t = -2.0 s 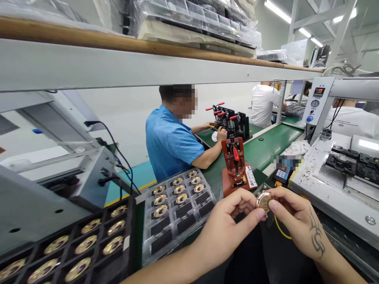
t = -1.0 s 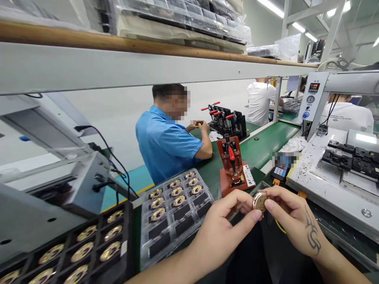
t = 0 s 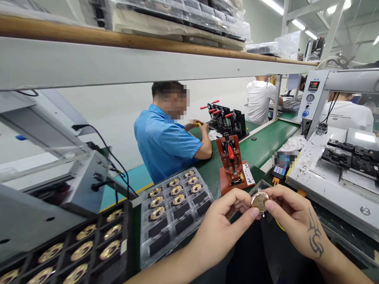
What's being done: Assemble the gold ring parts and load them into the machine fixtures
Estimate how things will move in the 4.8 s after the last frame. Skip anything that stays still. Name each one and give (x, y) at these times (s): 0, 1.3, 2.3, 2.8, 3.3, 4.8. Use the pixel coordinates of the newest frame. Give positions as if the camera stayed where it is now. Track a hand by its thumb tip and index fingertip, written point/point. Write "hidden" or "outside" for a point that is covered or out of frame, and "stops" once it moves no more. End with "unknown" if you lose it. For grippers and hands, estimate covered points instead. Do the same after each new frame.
gold ring part: (260, 203) (239, 208) outside outside outside hidden
gold ring part: (196, 188) (196, 188) (196, 188) (194, 190) (228, 181) outside
left hand: (259, 209)/(255, 212) (253, 215)/(245, 212) (107, 282)/outside (194, 189)/(191, 190) (222, 182)/(223, 183) outside
right hand: (265, 201)/(258, 199) (253, 205)/(250, 209) (253, 235)/(251, 235) unknown

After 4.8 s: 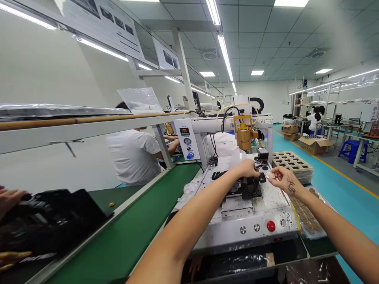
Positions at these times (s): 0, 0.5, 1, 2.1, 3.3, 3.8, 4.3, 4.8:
gold ring part: (271, 175) (254, 176) (256, 177) (253, 168) stops
gold ring part: (256, 170) (225, 177) (215, 209) outside outside (240, 283) outside outside
round bronze disc: hidden hidden hidden hidden hidden (260, 276) outside outside
left hand: (261, 172)/(257, 171) (228, 185)/(228, 180) (215, 219)/(221, 205) outside/(255, 280) outside/(248, 279) outside/(242, 275) outside outside
right hand: (268, 179)/(270, 175) (255, 179)/(256, 179) (254, 177)/(255, 176) (258, 266)/(250, 260) (268, 266)/(265, 266) (259, 273)/(261, 261) outside outside

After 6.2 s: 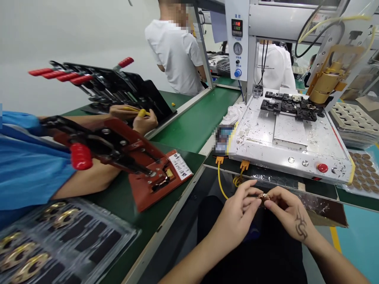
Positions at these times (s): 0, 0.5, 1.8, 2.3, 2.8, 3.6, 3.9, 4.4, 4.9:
gold ring part: (264, 198) (246, 202) (164, 175) (150, 184) (148, 193) stops
gold ring part: hidden (149, 182) (151, 182) (45, 226) outside outside hidden hidden hidden
round bronze disc: hidden (247, 202) (168, 174) hidden hidden hidden hidden hidden hidden
red-handled toggle press lever: (81, 156) (81, 156) (81, 156) (81, 156) (76, 160) (66, 166) stops
left hand: (259, 202)/(260, 184) (249, 204)/(251, 204) (162, 186)/(159, 183) (59, 230)/(68, 215) outside/(15, 252) outside outside unknown
right hand: (266, 200)/(265, 203) (251, 211)/(242, 196) (169, 179)/(167, 174) (154, 191)/(145, 186) unknown

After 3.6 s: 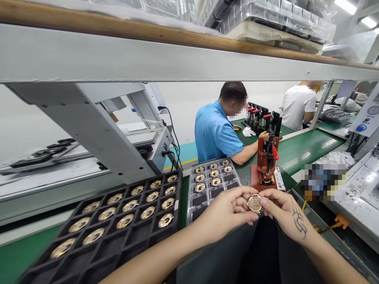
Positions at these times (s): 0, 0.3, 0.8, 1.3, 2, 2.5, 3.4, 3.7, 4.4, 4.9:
gold ring part: (255, 204) (225, 209) (130, 241) (137, 231) (140, 234) (142, 237) hidden hidden hidden hidden
gold ring part: (216, 182) (216, 182) (216, 182) (216, 182) (216, 182) (248, 176) outside hidden outside outside
left hand: (259, 220)/(258, 196) (222, 209)/(219, 205) (138, 242)/(138, 246) (132, 242)/(140, 233) (205, 185)/(205, 187) (245, 177)/(244, 180) outside outside outside outside
right hand: (258, 198)/(253, 200) (258, 220)/(255, 213) (273, 228)/(270, 216) (295, 243)/(290, 233) (295, 239)/(290, 234) unknown

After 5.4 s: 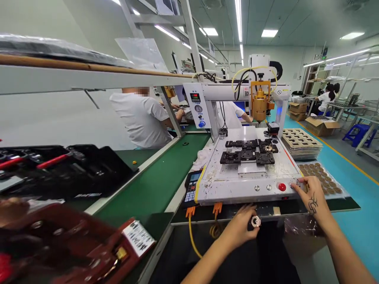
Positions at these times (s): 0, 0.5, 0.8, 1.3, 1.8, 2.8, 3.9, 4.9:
gold ring part: (256, 222) (254, 225) (251, 230) (252, 232) (251, 233) (253, 218) (236, 244) (236, 246)
round bronze disc: hidden hidden hidden hidden hidden (271, 212) (248, 243) (239, 247)
left hand: (256, 234)/(259, 224) (254, 238)/(258, 224) (249, 241)/(255, 226) (252, 244)/(256, 230) (252, 245)/(258, 230) (253, 226)/(255, 216) (233, 246)/(241, 232) (238, 251)/(242, 234)
right hand: (295, 185)/(300, 184) (260, 212)/(254, 212) (258, 218)/(253, 216) (261, 218)/(255, 214) (264, 228)/(255, 225) (271, 212)/(269, 212) (248, 235)/(256, 247) (242, 243)/(248, 252)

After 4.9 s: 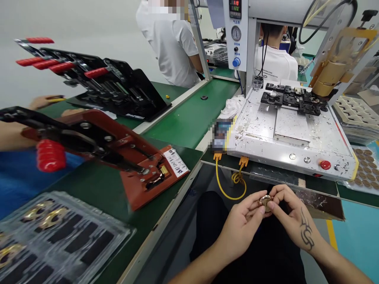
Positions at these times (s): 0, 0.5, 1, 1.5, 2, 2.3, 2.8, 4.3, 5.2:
gold ring part: (266, 203) (260, 196) (236, 198) (209, 176) (175, 172) (158, 171) hidden (142, 192) (142, 192)
gold ring part: hidden hidden (152, 179) (152, 179) (152, 179) (148, 178) (35, 222) outside hidden
round bronze disc: hidden hidden hidden hidden hidden hidden (6, 234) outside hidden
round bronze disc: (266, 204) (252, 201) (237, 199) (211, 175) (178, 171) (161, 170) hidden hidden hidden
red-handled toggle press lever: (51, 155) (51, 155) (51, 155) (89, 155) outside stops
left hand: (267, 208)/(269, 193) (258, 202)/(256, 182) (238, 199)/(239, 200) (83, 153)/(42, 198) (60, 162)/(55, 176) (158, 183)/(158, 177) (31, 239)/(42, 221) outside unknown
right hand: (270, 201)/(274, 210) (263, 199)/(262, 201) (242, 205)/(229, 194) (215, 183)/(204, 170) (178, 175)/(171, 170) (164, 174)/(159, 173) unknown

